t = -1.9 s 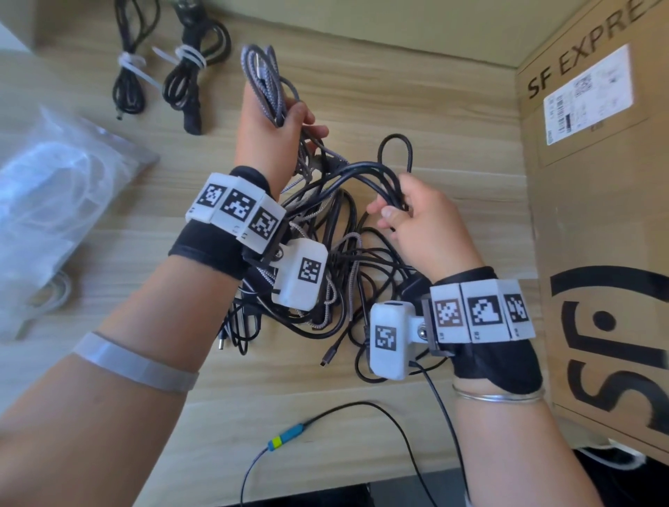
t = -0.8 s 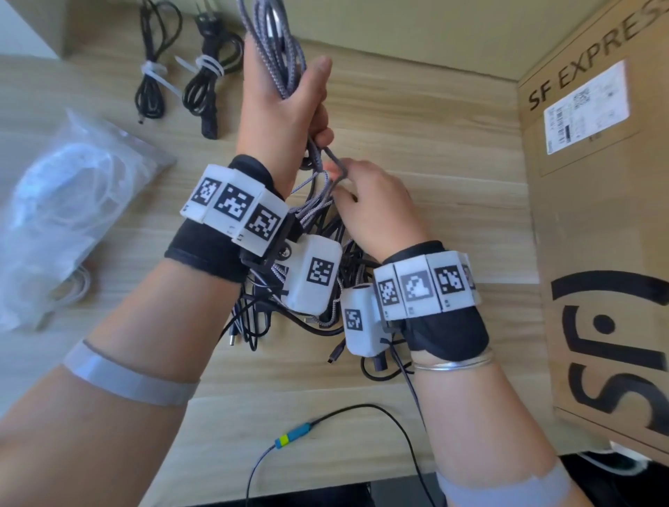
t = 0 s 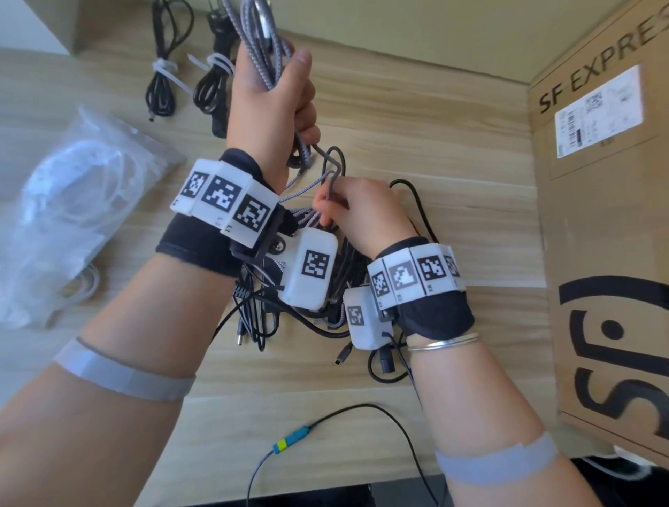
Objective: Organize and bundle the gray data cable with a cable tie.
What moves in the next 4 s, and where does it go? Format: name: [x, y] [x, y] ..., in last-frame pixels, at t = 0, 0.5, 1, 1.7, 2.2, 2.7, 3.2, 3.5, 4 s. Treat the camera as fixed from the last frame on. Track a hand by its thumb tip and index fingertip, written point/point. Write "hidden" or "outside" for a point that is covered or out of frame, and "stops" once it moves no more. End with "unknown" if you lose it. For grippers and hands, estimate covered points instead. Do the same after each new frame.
gray braided data cable: [274, 78] [287, 90] [292, 95] [318, 123] [318, 142] [318, 135] [300, 119] [272, 105] [330, 140]
left hand: [304, 62]/[290, 68] [304, 90]/[310, 79] [315, 91]/[321, 75] [339, 126]/[342, 122] [351, 140]/[344, 138] [345, 129]/[343, 144] [326, 96]/[325, 112] [307, 82]/[293, 104] [340, 143]/[345, 158]
right hand: [318, 195]/[314, 206] [327, 191]/[332, 195] [331, 186]/[321, 192] [358, 133]/[367, 121] [386, 164]/[356, 155] [390, 150]/[375, 169] [376, 130]/[354, 158] [382, 155]/[373, 144] [375, 135]/[370, 136]

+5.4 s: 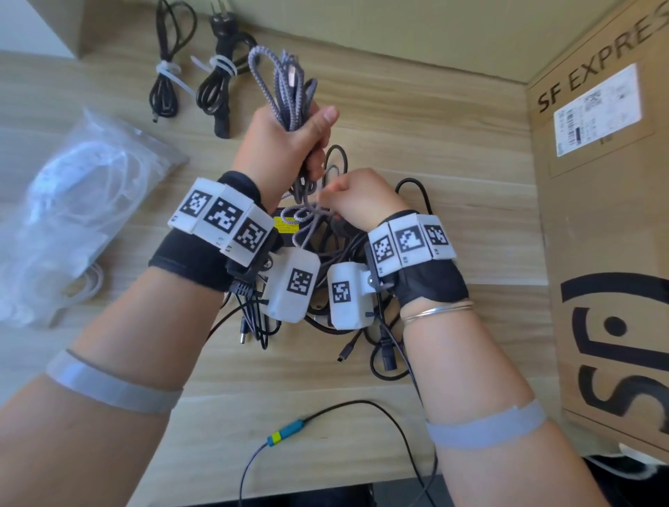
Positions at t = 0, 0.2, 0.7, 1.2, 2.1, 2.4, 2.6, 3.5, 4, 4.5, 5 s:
gray braided data cable: [294, 121] [298, 134] [319, 158] [267, 100] [344, 193] [317, 153] [304, 126] [330, 150] [328, 154] [296, 131] [286, 141]
tangled black power cables: [339, 257] [339, 257] [339, 257] [339, 257] [343, 273] [347, 270] [348, 268] [336, 263] stops
left hand: [336, 110]/[320, 137] [334, 131]/[332, 135] [344, 154]/[333, 165] [309, 73]/[299, 92] [350, 225]/[323, 233] [342, 170]/[329, 180] [346, 131]/[336, 144] [356, 147]/[355, 154] [366, 179]/[338, 140] [314, 136]/[317, 135] [320, 150]/[305, 160]
right hand: [317, 193]/[320, 208] [338, 157]/[338, 161] [366, 157]/[356, 148] [340, 230]/[322, 231] [347, 225]/[346, 216] [354, 233]/[357, 220] [355, 208]/[348, 206] [347, 199]/[355, 196] [353, 181]/[346, 175] [339, 176]/[333, 161] [343, 166]/[323, 161]

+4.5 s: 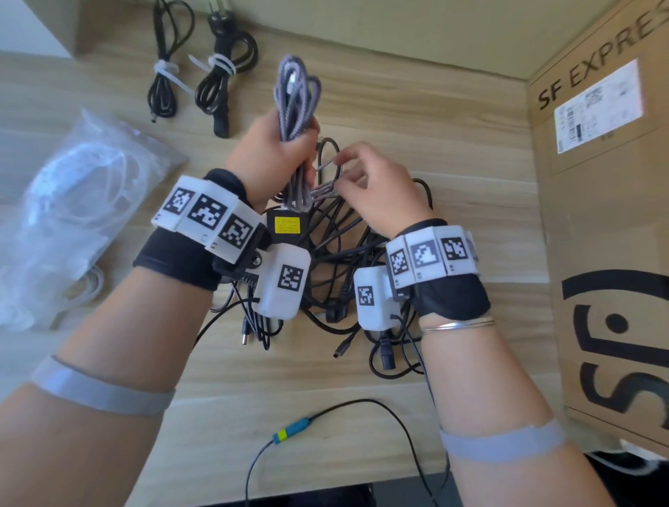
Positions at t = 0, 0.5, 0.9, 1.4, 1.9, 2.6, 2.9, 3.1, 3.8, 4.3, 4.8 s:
gray braided data cable: [296, 131] [287, 141] [294, 156] [291, 160] [275, 123] [266, 169] [221, 208] [169, 222] [34, 225] [59, 226] [64, 222]
white cable tie: hidden hidden hidden hidden hidden hidden hidden hidden hidden [116, 265] [178, 273]
left hand: [314, 135]/[317, 135] [321, 149]/[305, 160] [329, 181]/[312, 170] [330, 176]/[311, 156] [305, 126]/[291, 141] [296, 178]/[290, 189] [256, 208]/[255, 204] [203, 224]/[189, 240] [77, 215]/[52, 242] [97, 219]/[80, 248] [102, 215]/[81, 249]
right hand: [340, 176]/[333, 160] [344, 165]/[324, 161] [335, 168]/[333, 137] [332, 153]/[319, 140] [327, 167]/[302, 154] [299, 159]/[295, 84] [175, 164]/[196, 169] [129, 172]/[135, 181] [94, 268]/[106, 276] [108, 257]/[106, 270] [158, 223]/[151, 227]

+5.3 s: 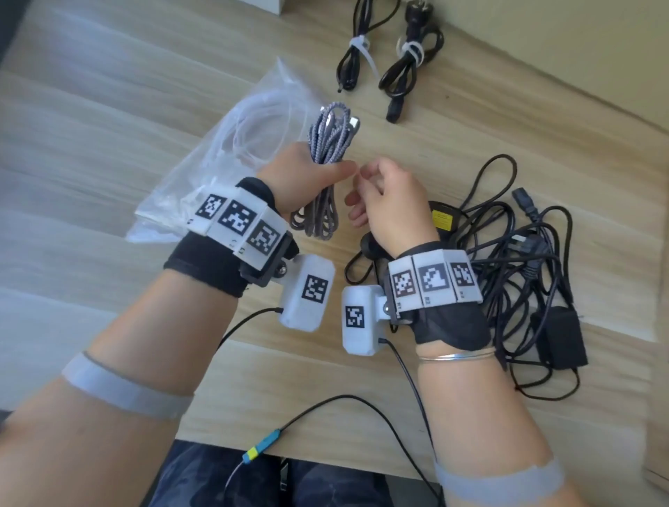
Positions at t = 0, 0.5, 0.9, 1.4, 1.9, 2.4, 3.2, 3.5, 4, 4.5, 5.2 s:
gray braided data cable: [325, 162] [340, 193] [334, 206] [329, 211] [330, 206] [329, 207] [337, 212] [340, 204] [340, 212] [344, 192] [388, 163]
white cable tie: [358, 180] [350, 178] [349, 169] [357, 178] [354, 172] [353, 174] [345, 187] [363, 193] [337, 181] [344, 183] [388, 165]
left hand: [356, 163]/[335, 178] [344, 193]/[329, 165] [347, 202]/[357, 148] [349, 164]/[355, 167] [344, 161]/[334, 183] [344, 164]/[334, 186] [351, 193]/[342, 185] [344, 197]/[337, 189] [336, 189]/[339, 195] [346, 186]/[334, 178] [364, 162]/[386, 160]
right hand: [360, 175]/[355, 179] [341, 182]/[354, 188] [344, 173]/[353, 184] [354, 180]/[349, 182] [358, 178]/[349, 188] [356, 179]/[347, 187] [352, 179]/[362, 207] [401, 188]/[410, 218] [344, 180]/[362, 208] [354, 173]/[377, 201] [369, 175]/[382, 176]

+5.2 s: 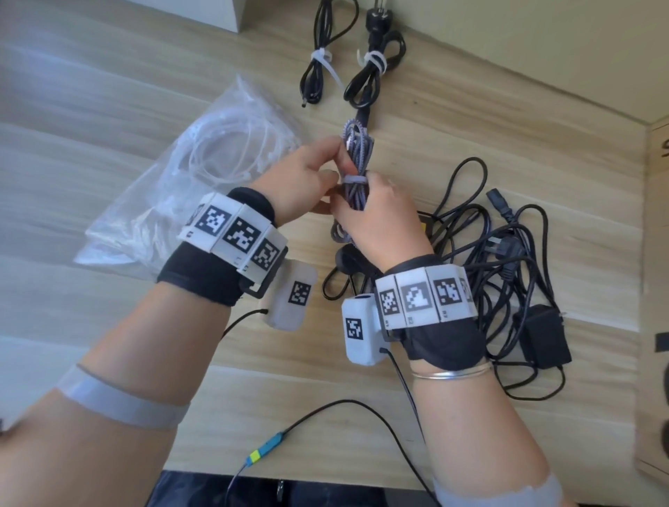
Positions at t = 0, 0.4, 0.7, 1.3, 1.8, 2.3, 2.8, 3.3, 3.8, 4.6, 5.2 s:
gray braided data cable: [354, 178] [372, 172] [373, 177] [377, 179] [376, 180] [372, 188] [367, 189] [370, 189] [374, 188] [379, 194] [391, 192]
white cable tie: [354, 180] [374, 169] [375, 173] [377, 176] [377, 178] [373, 187] [367, 188] [372, 187] [375, 187] [383, 192] [391, 189]
left hand: [330, 178]/[350, 176] [336, 148]/[347, 174] [345, 156]/[362, 168] [343, 152]/[366, 162] [361, 169]/[358, 175] [355, 180]/[352, 175] [353, 179]/[344, 173] [362, 176]/[348, 169] [364, 177]/[351, 169] [372, 187]/[364, 181] [377, 175]/[370, 177]
right hand: [336, 190]/[351, 190] [362, 173]/[361, 181] [363, 180]/[363, 185] [364, 180]/[359, 182] [363, 183]/[358, 182] [358, 193]/[354, 193] [352, 192]/[354, 193] [356, 191]/[353, 190] [358, 188]/[354, 183] [362, 193]/[357, 188] [368, 190]/[364, 182]

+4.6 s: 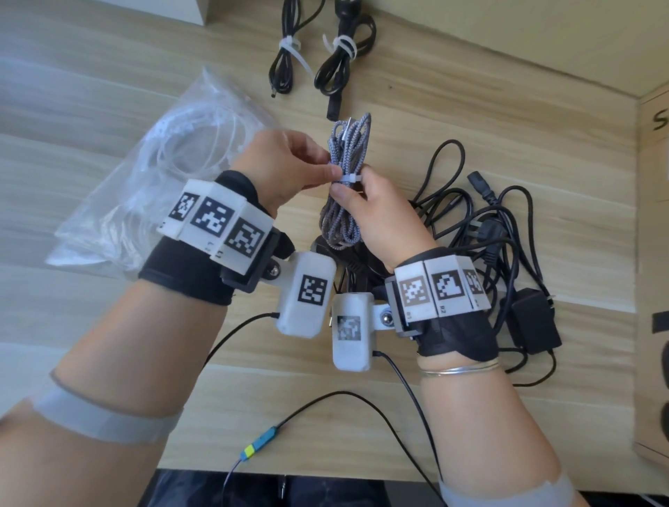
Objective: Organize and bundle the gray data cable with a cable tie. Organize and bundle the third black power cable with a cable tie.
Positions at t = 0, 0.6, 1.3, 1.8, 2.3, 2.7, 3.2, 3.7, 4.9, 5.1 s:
gray braided data cable: [346, 180] [355, 176] [419, 145] [433, 76] [402, 56] [392, 53] [409, 45] [406, 56] stops
white cable tie: [349, 178] [356, 173] [426, 140] [437, 69] [405, 48] [393, 47] [411, 39] [414, 51] stops
tangled black power cables: [471, 253] [471, 253] [471, 253] [471, 253] [471, 253] [471, 253] [471, 253] [471, 253] [464, 262] [491, 250]
left hand: [341, 174]/[330, 167] [344, 161]/[335, 162] [417, 126]/[423, 115] [445, 92]/[434, 60] [411, 63]/[403, 45] [397, 54]/[395, 49] [419, 36]/[411, 18] [453, 118]/[452, 112] [447, 163]/[438, 159] [487, 176]/[466, 161]
right hand: [331, 180]/[327, 176] [335, 177]/[333, 169] [406, 130]/[407, 146] [426, 84]/[418, 64] [391, 70]/[406, 44] [381, 65]/[399, 48] [424, 60]/[423, 49] [438, 148]/[429, 137] [456, 173]/[448, 200] [496, 151]/[477, 187]

